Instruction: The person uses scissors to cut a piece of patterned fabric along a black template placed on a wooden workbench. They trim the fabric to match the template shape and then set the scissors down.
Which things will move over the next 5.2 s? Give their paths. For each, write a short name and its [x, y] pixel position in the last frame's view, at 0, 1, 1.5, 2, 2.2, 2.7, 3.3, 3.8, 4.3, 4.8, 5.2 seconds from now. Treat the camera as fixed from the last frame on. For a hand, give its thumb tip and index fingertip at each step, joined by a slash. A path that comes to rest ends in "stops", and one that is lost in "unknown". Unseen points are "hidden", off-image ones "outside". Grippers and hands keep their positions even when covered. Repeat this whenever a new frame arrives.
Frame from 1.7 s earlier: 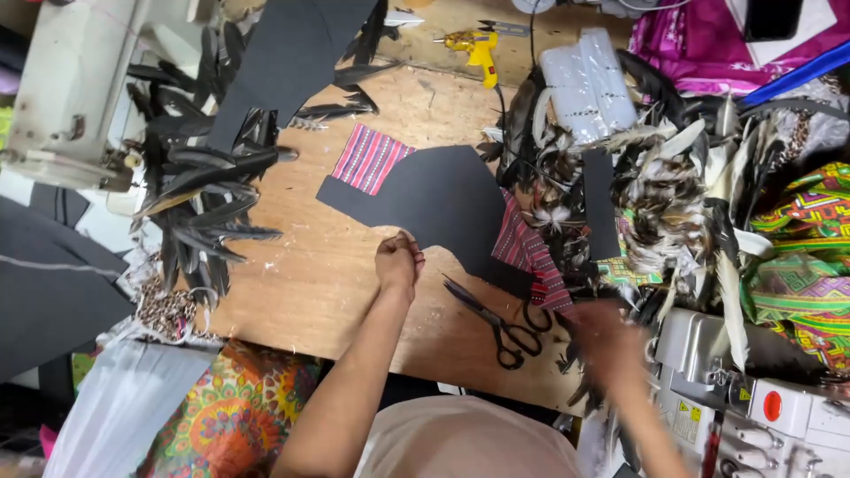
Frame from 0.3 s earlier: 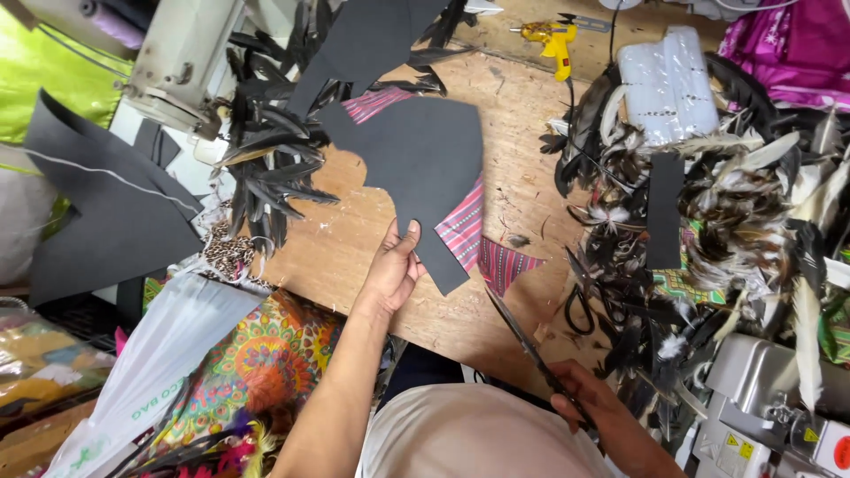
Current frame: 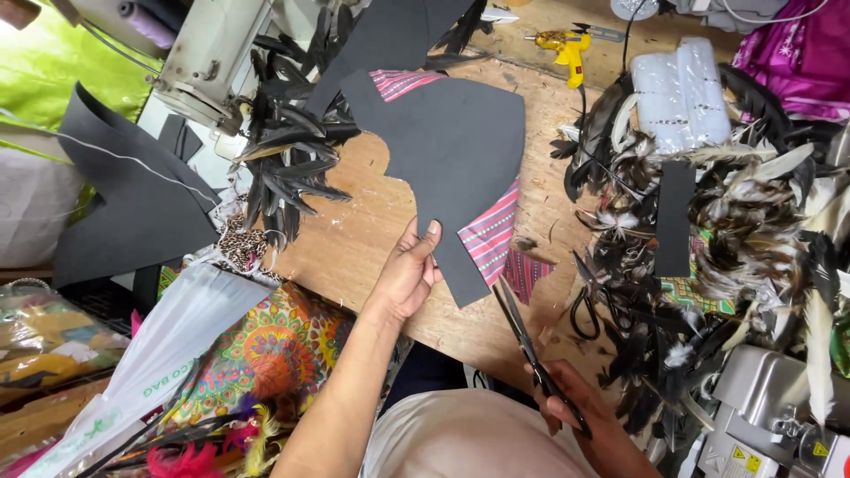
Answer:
black foam template: [452, 153] [506, 131] [512, 130] [528, 136] [546, 146] [556, 147] [561, 150] [546, 145] [550, 150] [550, 162] [550, 161]
red striped fabric: [491, 232] [541, 252] [542, 251] [554, 256] [492, 54] [499, 54] [509, 57] [494, 56] [560, 254] [570, 248] [568, 247]
large black-handled scissors: [533, 356] [545, 355] [545, 348] [551, 348] [554, 345] [558, 343] [558, 344] [550, 344] stops
left hand: [440, 225]/[445, 204] [489, 239]/[495, 214] [494, 235]/[499, 211] [505, 241]/[502, 212] [515, 248]/[506, 220] [526, 257]/[502, 225] [528, 255]/[510, 223] [516, 245]/[515, 214] [517, 245]/[519, 215] [515, 247]/[508, 220] [512, 245]/[505, 223]
right hand: [556, 391]/[526, 375] [557, 398]/[540, 370] [557, 391]/[544, 367] [564, 396]/[544, 361] [563, 391]/[545, 357] [564, 386]/[549, 354] [567, 387]/[548, 354] [555, 389]/[550, 361] stops

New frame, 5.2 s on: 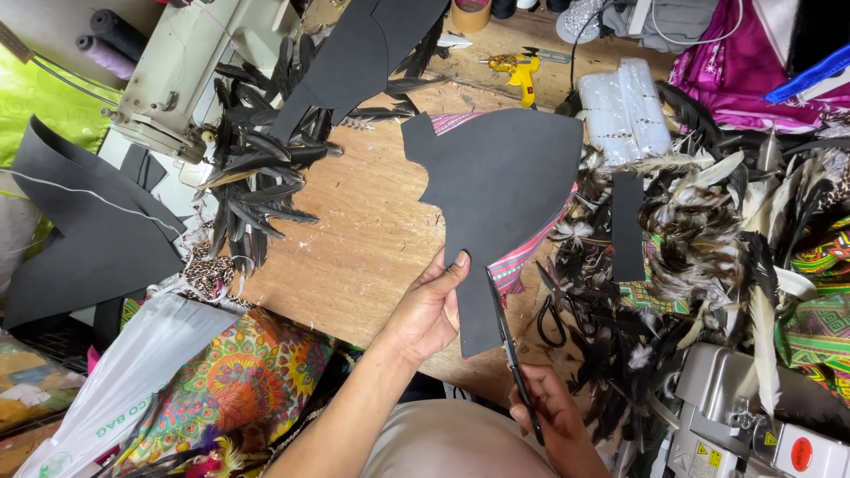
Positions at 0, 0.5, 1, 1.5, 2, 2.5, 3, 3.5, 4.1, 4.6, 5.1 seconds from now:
black foam template: [497, 179] [445, 155] [481, 192] [529, 247] [527, 298] [316, 165] [319, 135] [319, 143] [317, 147] [332, 151] [348, 153]
red striped fabric: [521, 260] [480, 265] [463, 77] [464, 154] [408, 368] [394, 246] [417, 254] [422, 271] [418, 276] [432, 284] [440, 291]
large black-handled scissors: [511, 356] [552, 350] [578, 269] [647, 230] [560, 203] [533, 313] [519, 341] [519, 345] [518, 347] [518, 341] [518, 335]
left hand: [467, 261]/[461, 240] [432, 245]/[423, 217] [448, 295]/[443, 261] [398, 266]/[392, 222] [490, 349]/[482, 299] [362, 219]/[367, 236] [375, 213]/[391, 241] [382, 224]/[395, 255] [380, 227]/[390, 258] [394, 232]/[406, 257] [406, 237]/[421, 265]
right hand: [519, 402]/[513, 373] [550, 405]/[540, 370] [543, 310]/[575, 287] [600, 283]/[635, 251] [596, 272]/[579, 204] [532, 372]/[527, 332] [533, 405]/[522, 358] [528, 409]/[526, 360] [527, 407]/[529, 363] [526, 401]/[528, 356] [529, 398]/[529, 354]

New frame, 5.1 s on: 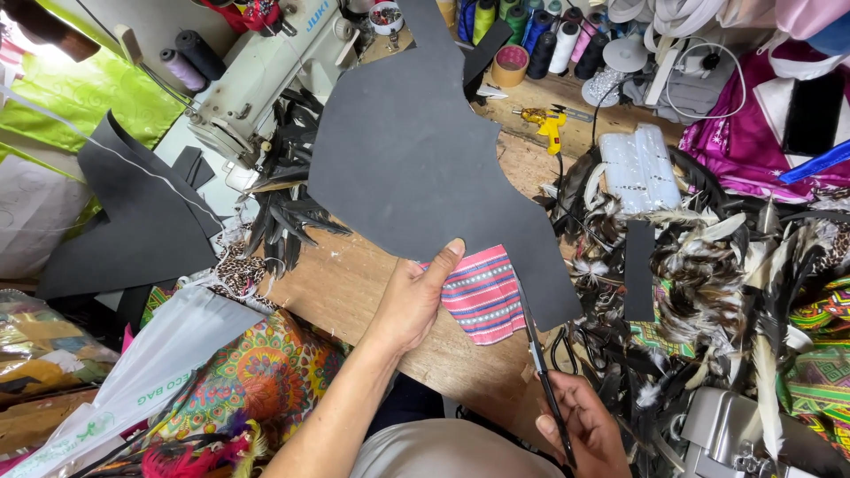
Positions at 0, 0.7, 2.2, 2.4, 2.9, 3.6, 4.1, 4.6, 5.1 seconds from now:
black foam template: [418, 166] [433, 172] [445, 178] [445, 181] [502, 212] [531, 253] [467, 329] [421, 259] [418, 245]
red striped fabric: [483, 295] [491, 301] [494, 303] [492, 300] [512, 313] [494, 258] [452, 322] [398, 279] [416, 270]
large black-handled scissors: [537, 356] [539, 352] [550, 361] [584, 380] [609, 272] [601, 302] [509, 337] [533, 331] [598, 375]
left hand: [458, 243]/[468, 270] [472, 249]/[465, 286] [478, 249]/[467, 281] [478, 250]/[471, 271] [523, 309]/[529, 300] [489, 271]/[485, 259] [447, 273]/[440, 273] [455, 262]/[453, 260] [482, 279]/[502, 263]
right hand: [544, 417]/[545, 376] [541, 410]/[547, 372] [553, 418]/[548, 375] [581, 388]/[571, 363] [589, 319]/[595, 287] [592, 321]/[581, 308] [514, 382]/[504, 352] [544, 357]/[546, 333] [596, 406]/[596, 394]

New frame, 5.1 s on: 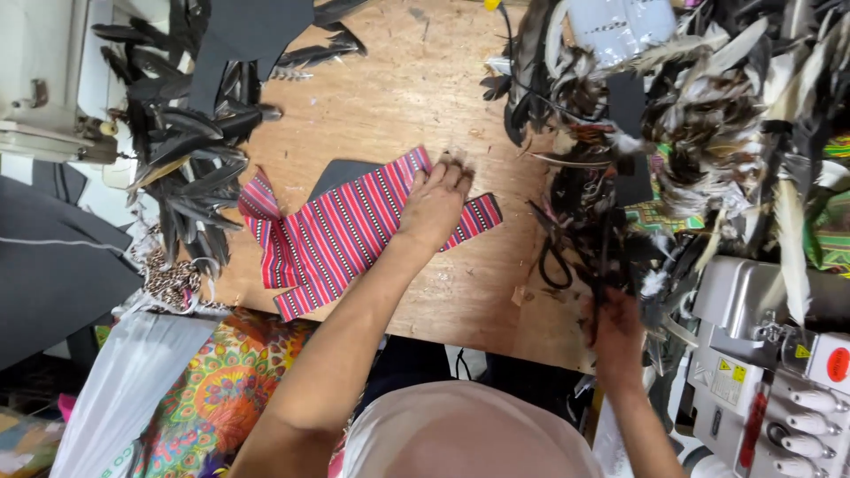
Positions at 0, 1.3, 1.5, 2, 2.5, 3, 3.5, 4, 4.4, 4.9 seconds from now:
red striped fabric: [356, 232] [410, 223] [367, 228] [342, 234] [339, 232] [338, 230] [335, 232] [326, 228] stops
large black-handled scissors: [600, 272] [581, 308] [529, 299] [494, 269] [481, 265] [473, 267] [475, 268] [471, 267] [475, 263] [470, 255]
left hand: [447, 206]/[466, 178] [508, 78]/[495, 74] [463, 171]/[415, 160] [406, 193]/[394, 191] [394, 198]/[391, 191] [419, 208]/[411, 202] [414, 222]/[403, 216] [428, 226]/[420, 220] [426, 226]/[418, 220] [429, 218]/[423, 216]
right hand: [603, 305]/[602, 293] [569, 361]/[602, 331] [538, 354]/[559, 321] [501, 320]/[521, 295] [489, 307]/[507, 285] [475, 307]/[495, 284] [477, 306]/[496, 285] [468, 308]/[487, 292] [480, 304]/[494, 289] [473, 294]/[488, 277]

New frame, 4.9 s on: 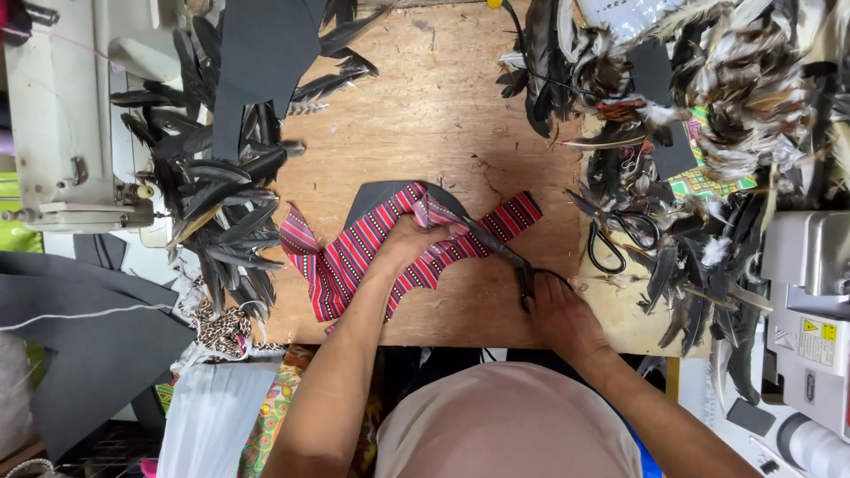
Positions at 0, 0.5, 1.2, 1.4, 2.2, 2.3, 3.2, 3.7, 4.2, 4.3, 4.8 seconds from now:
large black-handled scissors: [511, 258] [515, 262] [514, 264] [509, 263] [500, 259] [500, 258] [491, 255] [487, 248] stops
left hand: [469, 228]/[460, 226] [451, 221]/[446, 229] [447, 224]/[444, 225] [447, 224]/[444, 223] [441, 224]/[439, 226] [443, 222]/[440, 223] [442, 226]/[439, 227] [438, 233]/[436, 232] [451, 209]/[430, 222] [447, 186]/[416, 209] [421, 217]/[420, 231]
right hand: [522, 296]/[534, 276] [528, 297]/[537, 277] [526, 301]/[540, 280] [520, 302]/[534, 281] [507, 295]/[522, 273] [507, 295]/[523, 274] [503, 294]/[514, 276] [496, 287]/[509, 267] [501, 282]/[510, 263] stops

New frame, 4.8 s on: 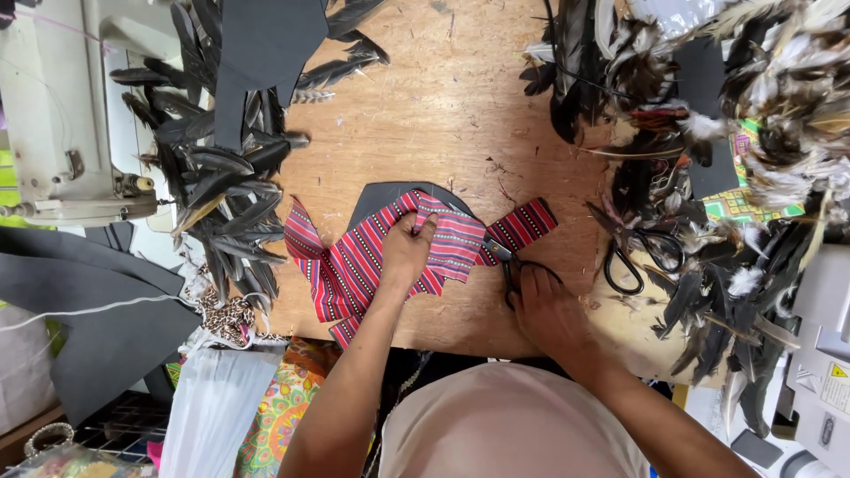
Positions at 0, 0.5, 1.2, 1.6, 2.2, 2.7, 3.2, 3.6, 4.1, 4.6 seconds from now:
large black-handled scissors: [499, 251] [498, 247] [493, 244] [493, 243] [494, 237] [499, 227] [498, 220] [498, 209] [496, 205] [488, 202]
left hand: [430, 219]/[429, 233] [429, 220]/[426, 233] [425, 221]/[425, 228] [433, 227]/[433, 231] [432, 225]/[430, 229] [435, 229]/[433, 230] [437, 231]/[434, 229] [441, 233]/[436, 231] [449, 236]/[445, 232] [455, 238]/[448, 234]
right hand: [511, 293]/[525, 270] [513, 289]/[525, 266] [507, 282]/[519, 262] [510, 281]/[518, 261] [514, 276]/[518, 253] [525, 264]/[531, 244] [532, 250]/[533, 227] [535, 238]/[533, 213] [532, 229]/[528, 207] [525, 225]/[521, 204]

